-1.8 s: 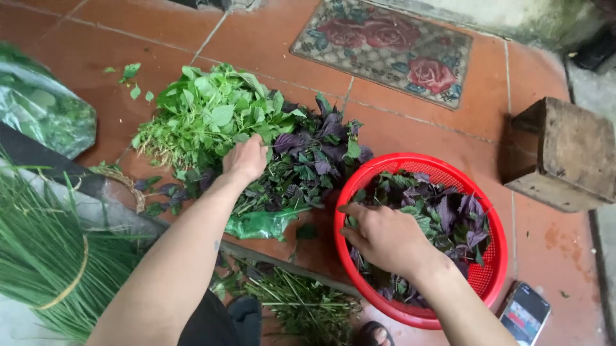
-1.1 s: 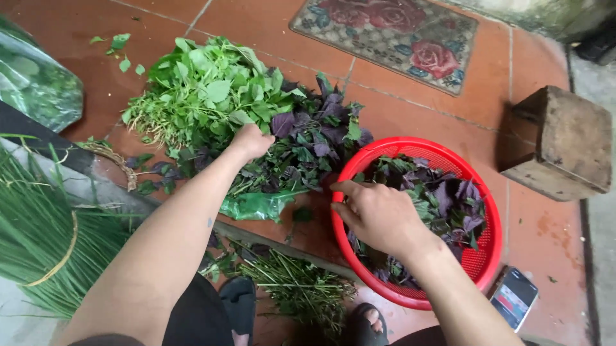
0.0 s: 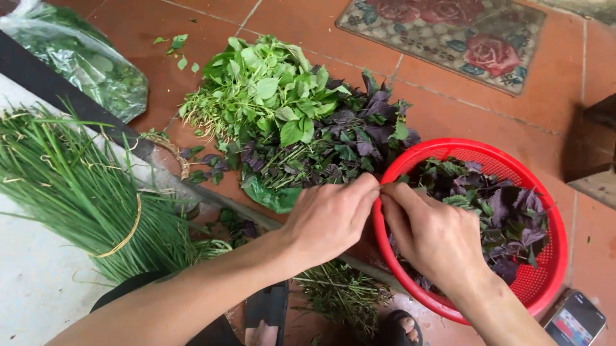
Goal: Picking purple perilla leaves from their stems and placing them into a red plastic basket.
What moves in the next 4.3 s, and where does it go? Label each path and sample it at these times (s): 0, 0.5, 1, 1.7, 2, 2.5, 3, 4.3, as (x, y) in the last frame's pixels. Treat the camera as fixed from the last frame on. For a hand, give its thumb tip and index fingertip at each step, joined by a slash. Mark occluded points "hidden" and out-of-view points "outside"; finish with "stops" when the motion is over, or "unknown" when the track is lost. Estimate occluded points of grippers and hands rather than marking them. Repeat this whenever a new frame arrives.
long purple perilla stem: hidden hidden hidden (292, 126) (362, 72) (408, 110) (416, 125) (413, 147)
left hand: (372, 192)/(371, 198) (334, 251)/(336, 245) (277, 139)/(272, 138) (278, 144)/(269, 141) (309, 120)/(309, 123) (361, 165)/(367, 168) (363, 184)/(363, 186) (359, 182)/(363, 187)
right hand: (391, 202)/(388, 193) (447, 200)/(464, 170) (432, 194)/(436, 183) (428, 202)/(429, 186) (413, 192)/(414, 172) (376, 177)/(372, 166) (454, 187)/(452, 170) (419, 190)/(423, 172)

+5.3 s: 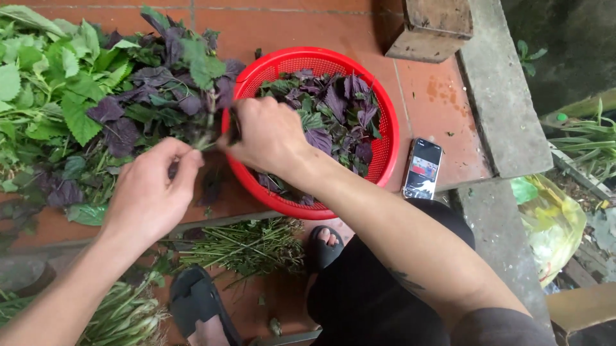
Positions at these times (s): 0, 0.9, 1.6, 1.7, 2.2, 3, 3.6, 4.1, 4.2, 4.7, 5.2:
long purple perilla stem: (207, 135) (185, 167) (230, 171) (223, 159) (198, 155) (185, 151) (192, 153) (222, 200) hidden hidden hidden
left hand: (195, 156)/(198, 165) (180, 183)/(170, 174) (193, 185)/(202, 191) (182, 178)/(189, 186) (155, 168)/(164, 160) (167, 161)/(183, 166) (167, 166)/(180, 175) (208, 214)/(220, 223) (230, 258)/(237, 272) (135, 140)/(83, 116) (94, 80)/(91, 89)
right hand: (224, 134)/(243, 131) (193, 161)/(196, 157) (263, 68)/(261, 64) (296, 88)/(306, 81) (204, 149)/(192, 139) (209, 154)/(210, 145) (264, 109)/(247, 81) (243, 132)/(238, 127) (264, 99)/(275, 88) (258, 132)/(260, 98) (287, 104)/(288, 81)

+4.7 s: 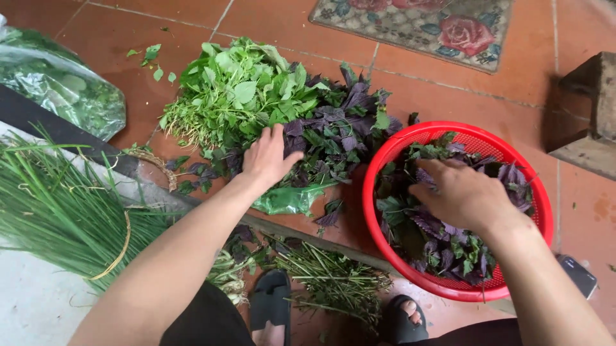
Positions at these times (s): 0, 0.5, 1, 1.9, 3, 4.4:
left hand: (303, 155)/(279, 127) (316, 111)/(307, 115) (357, 168)/(354, 111) (407, 179)/(408, 159) (274, 168)/(268, 168) (311, 116)/(313, 109)
right hand: (411, 186)/(418, 157) (449, 172)/(453, 152) (471, 152)/(476, 141) (505, 133)/(502, 124) (460, 145)/(464, 137) (424, 175)/(425, 156)

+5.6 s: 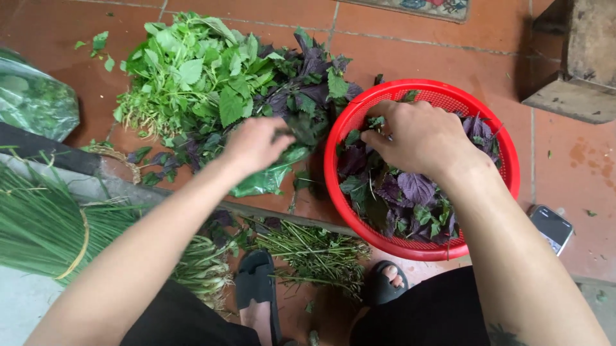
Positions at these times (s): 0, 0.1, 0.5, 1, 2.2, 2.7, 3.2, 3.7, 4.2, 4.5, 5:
dark leafy perilla sprig: (300, 130) (286, 111) (266, 105) (244, 87) (253, 117) (310, 139) (356, 149) (356, 149) (359, 138) (346, 127) (343, 132)
left hand: (289, 146)/(292, 146) (277, 129)/(275, 126) (258, 119)/(256, 118) (242, 106)/(238, 99) (244, 136)/(241, 131) (312, 151)/(310, 161) (352, 167)/(351, 155) (352, 162)/(358, 154) (340, 142)/(344, 138) (337, 129)/(341, 127) (331, 135)/(336, 137)
right hand: (372, 136)/(370, 115) (372, 138)/(371, 116) (353, 151)/(351, 135) (310, 186)/(308, 163) (394, 139)/(402, 131) (356, 120)/(363, 109) (408, 101)/(403, 92) (363, 155)/(357, 133) (396, 137)/(402, 116) (357, 130)/(355, 126) (426, 107)/(424, 104)

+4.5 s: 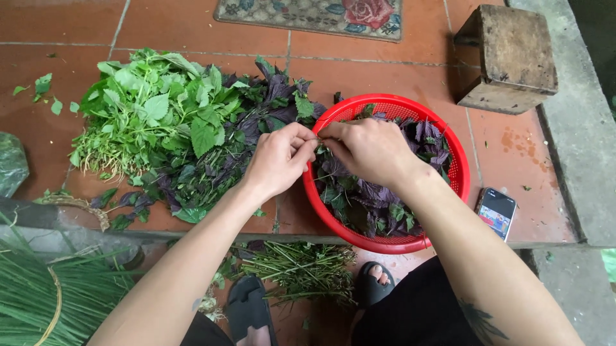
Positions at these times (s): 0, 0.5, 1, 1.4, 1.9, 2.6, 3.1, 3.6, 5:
green and purple perilla cutting: hidden hidden hidden (114, 208) (124, 208) (119, 186) (178, 143) hidden hidden
left hand: (312, 144)/(315, 142) (309, 150)/(313, 151) (297, 206)/(299, 195) (232, 195)/(226, 208) (123, 209)/(110, 190) (130, 195)/(122, 197) (201, 169)/(202, 166) (229, 153)/(202, 139) (292, 153)/(292, 141)
right hand: (331, 143)/(329, 139) (384, 116)/(382, 113) (338, 159)/(351, 154) (345, 162)/(348, 147) (345, 162)/(347, 148) (341, 165)/(341, 148) (359, 137)/(361, 118) (352, 117)/(364, 107) (368, 119)/(373, 113)

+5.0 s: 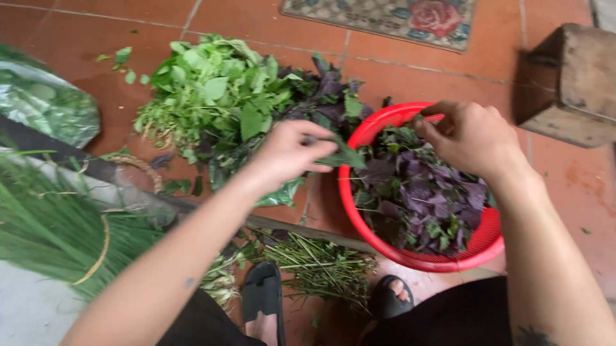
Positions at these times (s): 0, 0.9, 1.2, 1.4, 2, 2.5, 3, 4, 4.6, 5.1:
short perilla sprig: hidden hidden (257, 152) (255, 129) (304, 148) (338, 256) hidden hidden hidden hidden
long perilla stem with purple tip: hidden hidden hidden hidden hidden hidden hidden (271, 108) (293, 88) (347, 110)
left hand: (334, 148)/(336, 136) (270, 159)/(258, 140) (254, 158)/(251, 156) (250, 134)/(244, 131) (296, 154)/(294, 149) (337, 262)/(337, 252) (244, 148)/(231, 160) (243, 123)/(227, 111) (242, 121)/(242, 122) (274, 140)/(277, 137)
right hand: (419, 125)/(424, 121) (361, 183)/(367, 166) (372, 167)/(368, 162) (369, 158)/(370, 167) (316, 148)/(307, 126) (404, 154)/(414, 146) (381, 155)/(382, 168) (352, 185)/(361, 178) (350, 184)/(368, 178) (351, 123)/(351, 138)

